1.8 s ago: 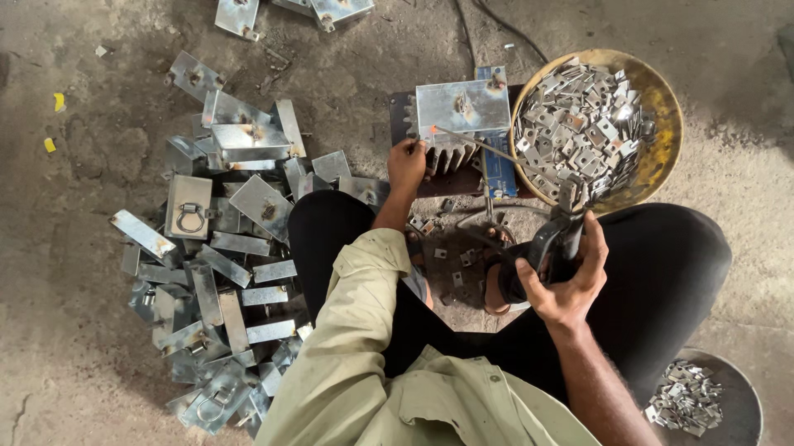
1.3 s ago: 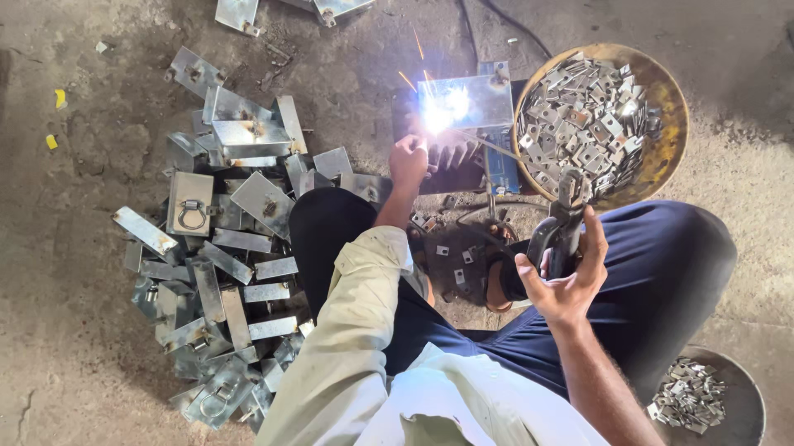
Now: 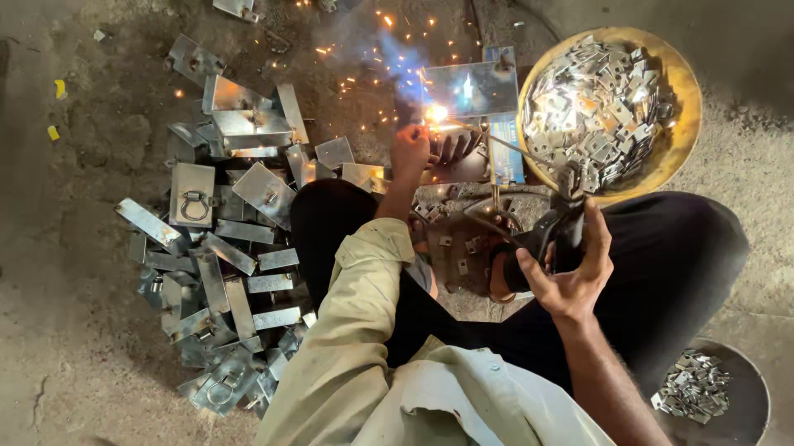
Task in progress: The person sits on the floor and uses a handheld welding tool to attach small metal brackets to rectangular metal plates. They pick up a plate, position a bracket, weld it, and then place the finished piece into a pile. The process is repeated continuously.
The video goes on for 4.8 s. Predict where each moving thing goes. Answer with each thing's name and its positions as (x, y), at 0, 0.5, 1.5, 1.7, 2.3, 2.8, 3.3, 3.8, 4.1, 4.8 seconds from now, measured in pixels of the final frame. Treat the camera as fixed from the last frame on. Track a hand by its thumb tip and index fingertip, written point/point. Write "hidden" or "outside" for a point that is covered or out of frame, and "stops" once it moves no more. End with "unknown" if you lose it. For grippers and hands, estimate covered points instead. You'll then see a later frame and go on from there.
black welding electrode holder: (563, 224) (582, 218) (568, 223) (568, 223) (568, 223) (566, 223) stops
left hand: (426, 128)/(429, 136) (424, 127)/(428, 133) (383, 110)/(379, 115) stops
right hand: (522, 248)/(590, 205) (536, 249)/(615, 205) (528, 251)/(599, 203) (528, 252)/(599, 203) (528, 251)/(598, 202) (528, 248)/(594, 200) (525, 249)/(593, 201) (524, 248)/(592, 201) (526, 247)/(588, 203) (522, 246)/(593, 197)

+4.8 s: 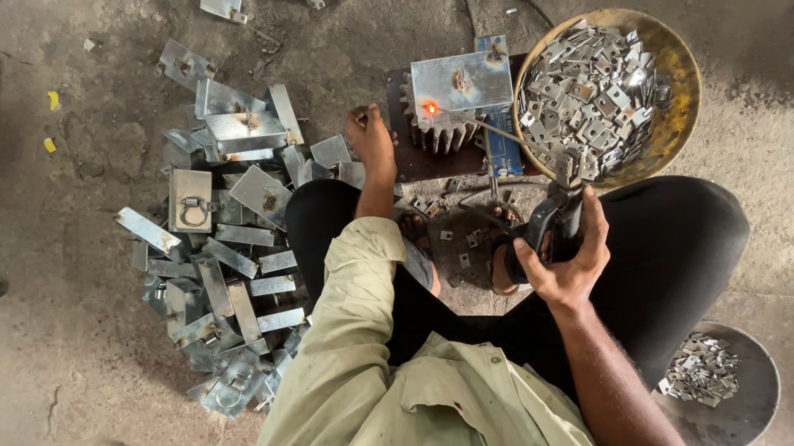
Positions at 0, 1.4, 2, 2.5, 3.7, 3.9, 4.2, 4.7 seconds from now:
black welding electrode holder: (562, 212) (563, 214) (571, 214) (559, 213) (617, 217) (617, 219) (627, 218) (635, 220)
rectangular metal box plate with ring: (462, 82) (462, 82) (462, 82) (462, 82) (458, 92) (453, 100) (428, 100) (453, 96)
small metal bracket: (424, 123) (424, 123) (424, 123) (424, 123) (422, 130) (422, 141) (444, 147) (483, 140)
left hand: (372, 105)/(372, 109) (373, 104)/(372, 110) (372, 105)/(372, 110) (373, 105)/(372, 110) (400, 53)/(391, 43) (396, 64)/(395, 82) (383, 122)/(386, 124) (415, 119)/(422, 104)
right hand: (521, 240)/(592, 188) (523, 242)/(593, 190) (526, 240)/(600, 194) (518, 241)/(588, 192) (554, 241)/(659, 217) (556, 240)/(659, 218) (564, 241)/(668, 220) (574, 242)/(679, 222)

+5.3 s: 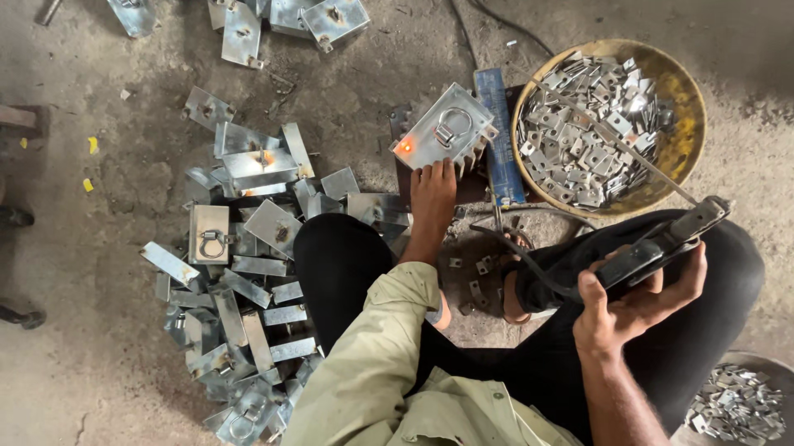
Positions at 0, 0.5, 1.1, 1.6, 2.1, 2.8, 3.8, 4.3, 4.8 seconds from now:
black welding electrode holder: (658, 244) (659, 252) (541, 254) (527, 259) (515, 259) (492, 275) (542, 263) (530, 259) (524, 260)
rectangular metal box plate with ring: (444, 130) (426, 117) (400, 120) stops
left hand: (447, 180)/(447, 159) (413, 149)/(414, 140) (389, 151)/(391, 145) (393, 148)/(396, 144) (392, 147)/(396, 142) (392, 147)/(397, 143) (393, 143)/(397, 140) (394, 144)/(401, 143) (394, 148)/(399, 150)
right hand: (586, 271)/(695, 255) (587, 274)/(693, 260) (504, 274)/(545, 242) (499, 280)/(534, 244) (499, 284)/(517, 251) (492, 304)/(498, 261) (508, 274)/(573, 238) (506, 280)/(554, 231) (502, 281)/(545, 232)

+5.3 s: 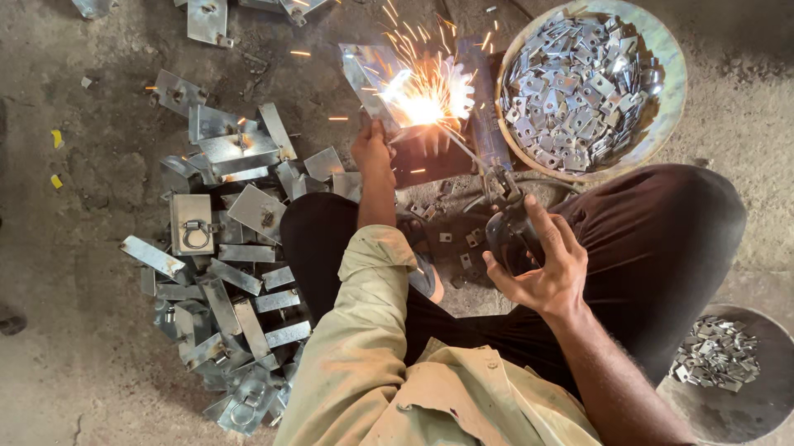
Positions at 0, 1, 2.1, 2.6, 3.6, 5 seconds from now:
black welding electrode holder: (512, 230) (596, 189) (582, 193) (549, 174) (660, 162) (554, 154)
left hand: (377, 122)/(383, 119) (397, 121)/(395, 115) (321, 264)/(314, 257) (341, 242)/(340, 242) (394, 94)/(398, 101) (380, 122)/(382, 129)
right hand: (493, 254)/(533, 196) (537, 217)/(636, 183) (555, 209)/(607, 181) (505, 212)/(584, 160) (600, 196)/(698, 164) (513, 178)/(592, 127)

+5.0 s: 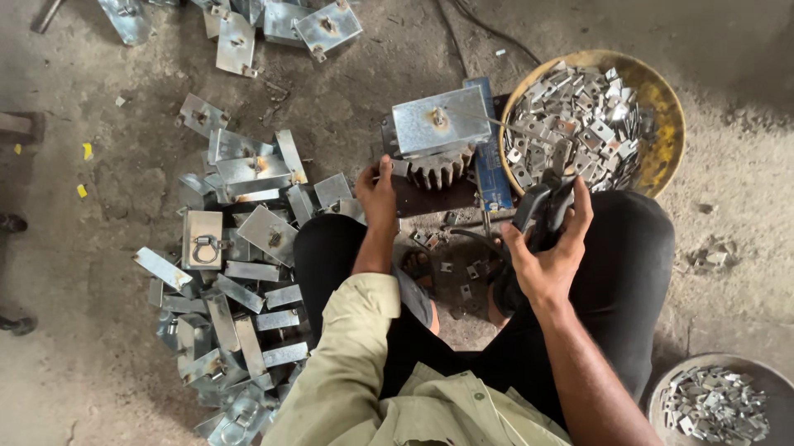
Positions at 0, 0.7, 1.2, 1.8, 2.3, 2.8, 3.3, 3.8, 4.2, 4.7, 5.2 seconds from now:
black welding electrode holder: (546, 204) (568, 194) (542, 234) (527, 240) (519, 244) (527, 236) (524, 235) (524, 235) (568, 228) (565, 235) (554, 245)
rectangular metal box plate with ring: (440, 120) (440, 120) (440, 120) (440, 120) (440, 120) (440, 120) (440, 120) (440, 120) (440, 120) (444, 153) (434, 151)
small metal bracket: (399, 167) (408, 154) (414, 159) (413, 158) (413, 160) (414, 155) (416, 156) (418, 157) (420, 157) (445, 194) hidden
left hand: (385, 161)/(387, 166) (410, 159)/(415, 170) (407, 157)/(411, 166) (407, 160)/(410, 165) (407, 161)/(408, 164) (407, 166)/(405, 162) (413, 165)/(405, 166) (409, 160)/(407, 160) (406, 156)/(408, 158) (392, 126)/(397, 138) (410, 165)/(422, 167)
right hand: (507, 224)/(582, 181) (541, 207)/(599, 174) (505, 261)/(575, 215) (495, 266)/(551, 213) (489, 264)/(544, 212) (495, 259)/(549, 211) (494, 260)/(547, 206) (487, 261)/(544, 209) (522, 244)/(596, 217) (512, 259)/(574, 223) (518, 254)/(593, 225)

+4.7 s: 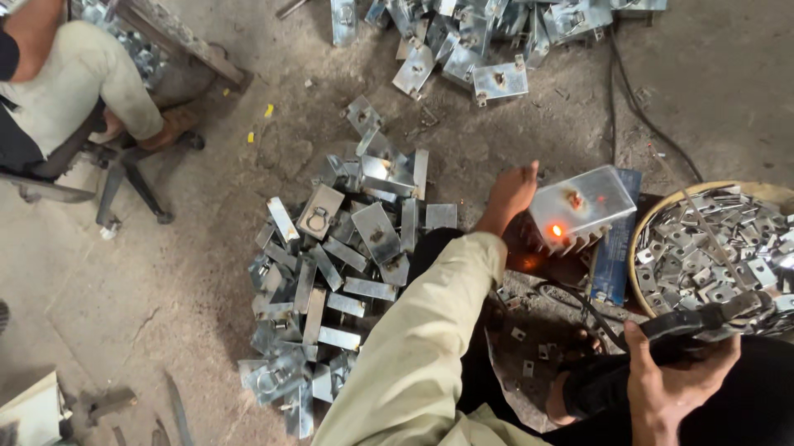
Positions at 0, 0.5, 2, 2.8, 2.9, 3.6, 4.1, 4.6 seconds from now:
black welding electrode holder: (701, 325) (682, 329) (641, 305) (665, 297) (664, 298) (789, 340) outside (789, 337)
rectangular metal box plate with ring: (581, 206) (567, 201) (558, 158) (557, 157) (558, 157) (583, 172) stops
small metal bracket: (557, 245) hidden hidden hidden hidden (639, 154) (641, 161) (641, 161)
left hand: (538, 163)/(533, 178) (534, 206)/(545, 212) (547, 188)/(547, 183) (548, 186)/(547, 184) (547, 189)/(546, 185) (606, 198)/(606, 205) (649, 254)/(664, 240) (601, 249)/(598, 237)
right hand: (627, 324)/(716, 317) (636, 322)/(738, 328) (611, 318)/(669, 288) (624, 316)/(687, 287) (626, 316)/(688, 289) (713, 339)/outside (743, 344)/outside (711, 333)/outside

